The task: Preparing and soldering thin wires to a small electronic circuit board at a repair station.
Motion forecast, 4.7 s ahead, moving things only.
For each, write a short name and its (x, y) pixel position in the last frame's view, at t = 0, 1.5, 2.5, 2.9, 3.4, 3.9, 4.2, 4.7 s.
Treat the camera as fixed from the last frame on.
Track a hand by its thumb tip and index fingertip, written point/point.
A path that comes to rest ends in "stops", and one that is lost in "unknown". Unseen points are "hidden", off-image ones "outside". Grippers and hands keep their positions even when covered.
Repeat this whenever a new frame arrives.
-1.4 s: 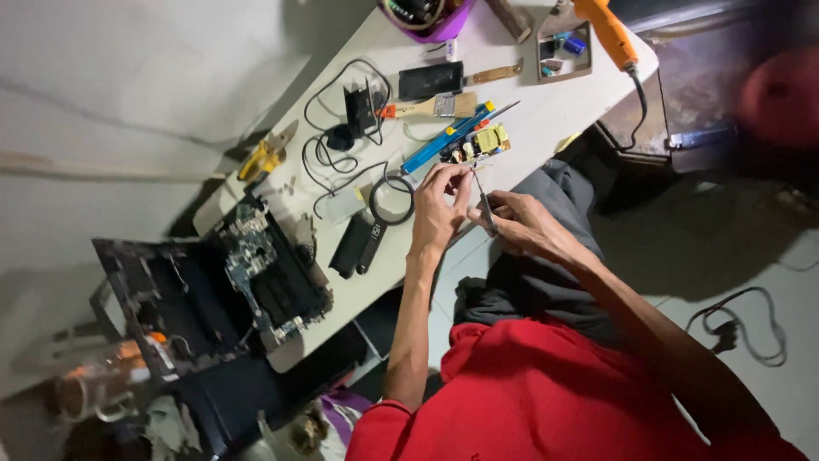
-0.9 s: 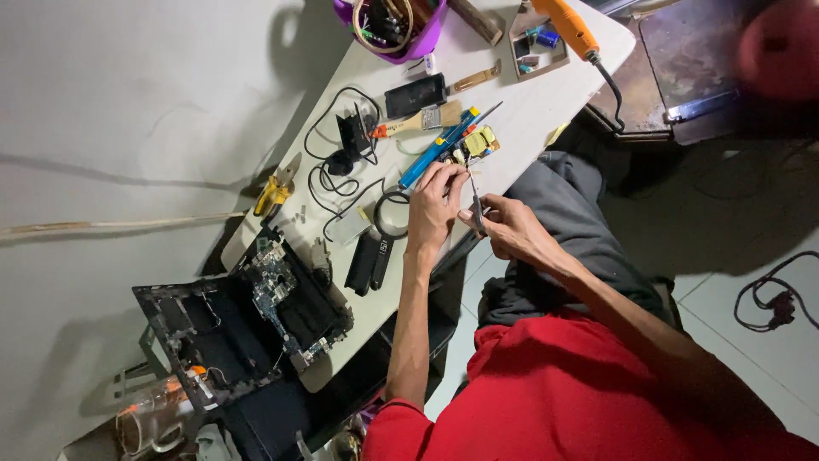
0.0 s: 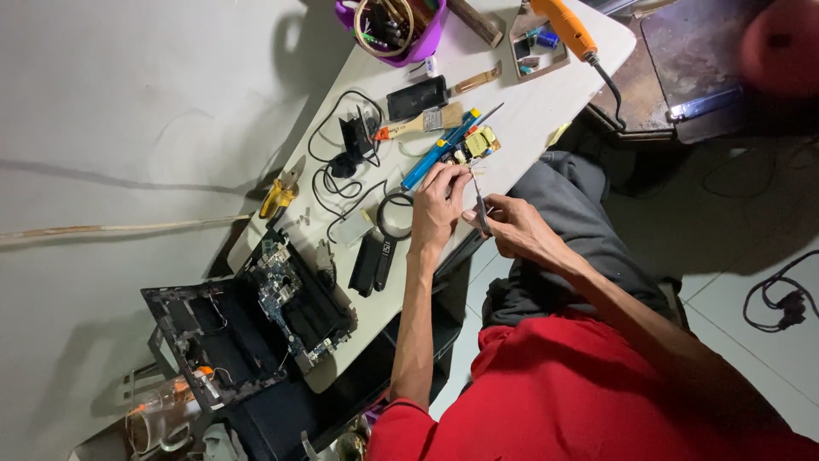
small dark-handled scissors: (481, 209) (454, 225) (450, 218) (447, 217) (442, 207) (437, 207) stops
short thin wire: (471, 172) (428, 200) (424, 199) stops
left hand: (469, 176)/(468, 173) (430, 204)/(430, 204) (420, 203)/(427, 202) (423, 205)/(429, 202) (422, 199)/(427, 194) (421, 201)/(425, 194) (419, 197)/(422, 192) (425, 200)/(423, 192)
right hand: (474, 215)/(479, 224) (459, 238)/(459, 232) (453, 220)/(456, 224) (452, 219)/(460, 230) (448, 211)/(456, 223) (443, 212)/(453, 221) stops

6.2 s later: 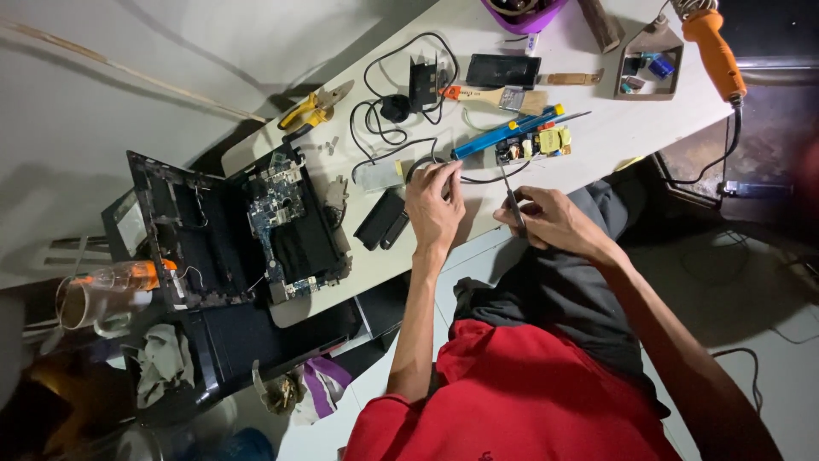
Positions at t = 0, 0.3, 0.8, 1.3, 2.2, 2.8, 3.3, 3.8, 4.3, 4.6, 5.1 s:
small dark-handled scissors: (513, 204) (521, 207) (531, 200) (506, 206) (514, 199) (501, 194) (537, 221) (539, 234) (535, 230) stops
short thin wire: (462, 161) (462, 136) (512, 179) hidden hidden hidden hidden hidden (545, 201) (549, 200) (551, 204)
left hand: (459, 170)/(463, 163) (459, 142)/(460, 137) (504, 177)/(512, 184) (512, 204)/(518, 213) (515, 201)/(531, 198) (494, 197)/(507, 187) (542, 226)/(550, 211) (528, 259)/(534, 230) (533, 249)/(536, 217) (532, 252)/(540, 212) (533, 250)/(545, 214)
right hand: (506, 213)/(510, 217) (512, 226)/(515, 219) (517, 218)/(520, 209) (508, 239)/(522, 222) (565, 200)/(541, 211) (565, 203)/(533, 209) (552, 213)/(547, 208) (547, 210)/(536, 214) (554, 200)/(549, 202) (557, 198)/(557, 204) (558, 205)/(558, 207)

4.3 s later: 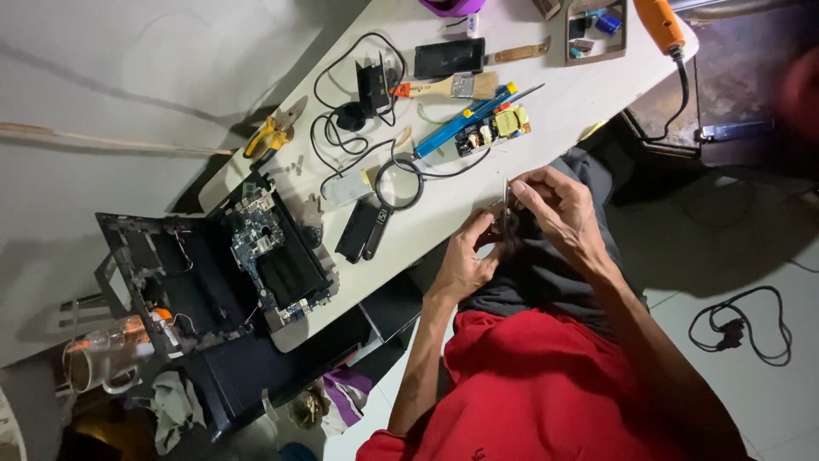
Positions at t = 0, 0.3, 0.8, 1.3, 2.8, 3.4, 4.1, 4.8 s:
left hand: (506, 238)/(504, 205) (506, 241)/(507, 199) (507, 239)/(512, 201) (504, 241)/(509, 204) (493, 248)/(506, 221) (489, 245)/(504, 223) (516, 243)/(503, 202) (514, 241)/(509, 185)
right hand: (517, 186)/(515, 187) (520, 183)/(523, 189) (522, 190)/(524, 192) (521, 191)/(524, 193) (525, 195)/(527, 199) (524, 196)/(529, 199) (518, 193)/(520, 196) (521, 192)/(525, 191)

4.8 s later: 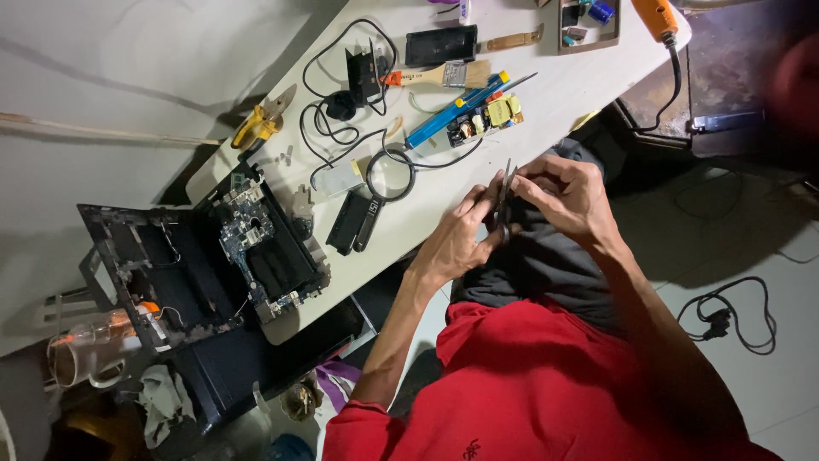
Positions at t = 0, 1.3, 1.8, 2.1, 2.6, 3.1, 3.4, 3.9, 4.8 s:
small dark-handled scissors: (503, 201) (501, 209) (502, 206) (501, 208) (500, 211) (498, 211) (497, 211) (500, 210) (463, 204)
short thin wire: (509, 179) (505, 184) (504, 181) (504, 181) (503, 185) (499, 185) (497, 185) (501, 185) (490, 195)
left hand: (509, 229)/(502, 172) (519, 232)/(508, 180) (515, 233)/(505, 185) (507, 235)/(503, 189) (511, 238)/(503, 190) (513, 238)/(501, 182) (507, 235)/(496, 188) (510, 238)/(504, 194) (494, 210)/(480, 200)
right hand: (515, 179)/(519, 178) (511, 185)/(508, 183) (510, 180)/(511, 181) (514, 187)/(512, 184) (513, 188)/(509, 186) (509, 189)/(502, 184) (508, 188)/(501, 185) (510, 189)/(508, 186) (500, 194)/(496, 197)

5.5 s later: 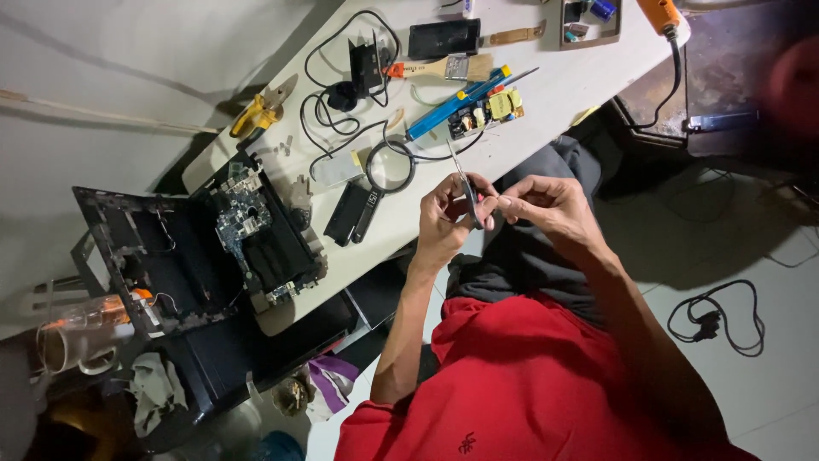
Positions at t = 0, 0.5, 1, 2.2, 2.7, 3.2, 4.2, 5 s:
small dark-handled scissors: (467, 188) (468, 190) (466, 190) (470, 191) (466, 194) (467, 196) (473, 215) (466, 221)
short thin wire: (495, 196) (497, 195) (496, 197) (496, 198) (495, 198) (495, 199) (488, 194) (468, 196)
left hand: (495, 199)/(484, 194) (494, 200)/(488, 192) (492, 200)/(487, 193) (496, 201)/(490, 197) (492, 203)/(485, 199) (494, 202)/(487, 200) (489, 220)/(482, 210) (465, 240)/(469, 220)
right hand: (502, 201)/(505, 205) (505, 201)/(506, 208) (503, 202)/(505, 210) (504, 202)/(507, 207) (504, 199)/(505, 205) (503, 206)/(505, 211) (495, 195)/(497, 201) (473, 197)/(476, 195)

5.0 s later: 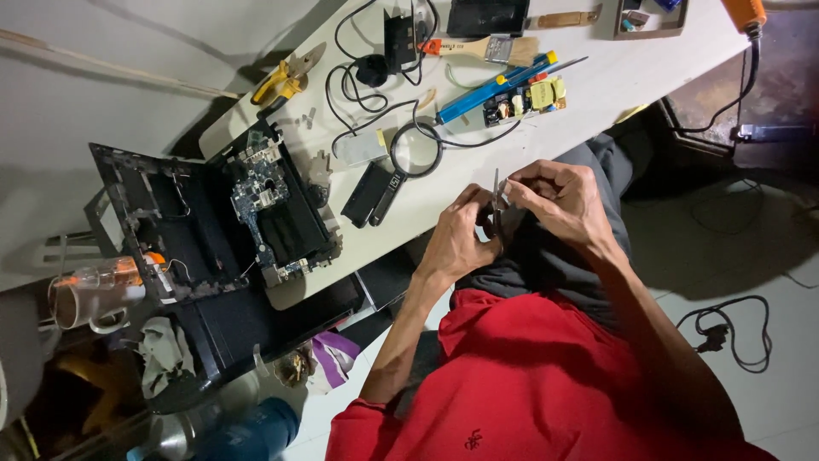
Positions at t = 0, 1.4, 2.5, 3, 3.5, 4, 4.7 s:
small dark-handled scissors: (496, 210) (497, 216) (493, 224) (472, 203) (456, 207) (465, 204) (458, 202)
short thin wire: (503, 184) (508, 189) (525, 185) (505, 197) (480, 199) (486, 197) (491, 195)
left hand: (493, 230)/(500, 210) (505, 235)/(484, 233) (517, 222)/(515, 213) (502, 199)/(501, 199) (474, 207)/(471, 205) (483, 208)/(476, 209) (487, 200)/(486, 203)
right hand: (509, 186)/(511, 185) (515, 190)/(515, 187) (535, 186)/(530, 189) (510, 197)/(514, 201) (493, 202)/(495, 200) (500, 199)/(498, 199) (498, 196)/(498, 199)

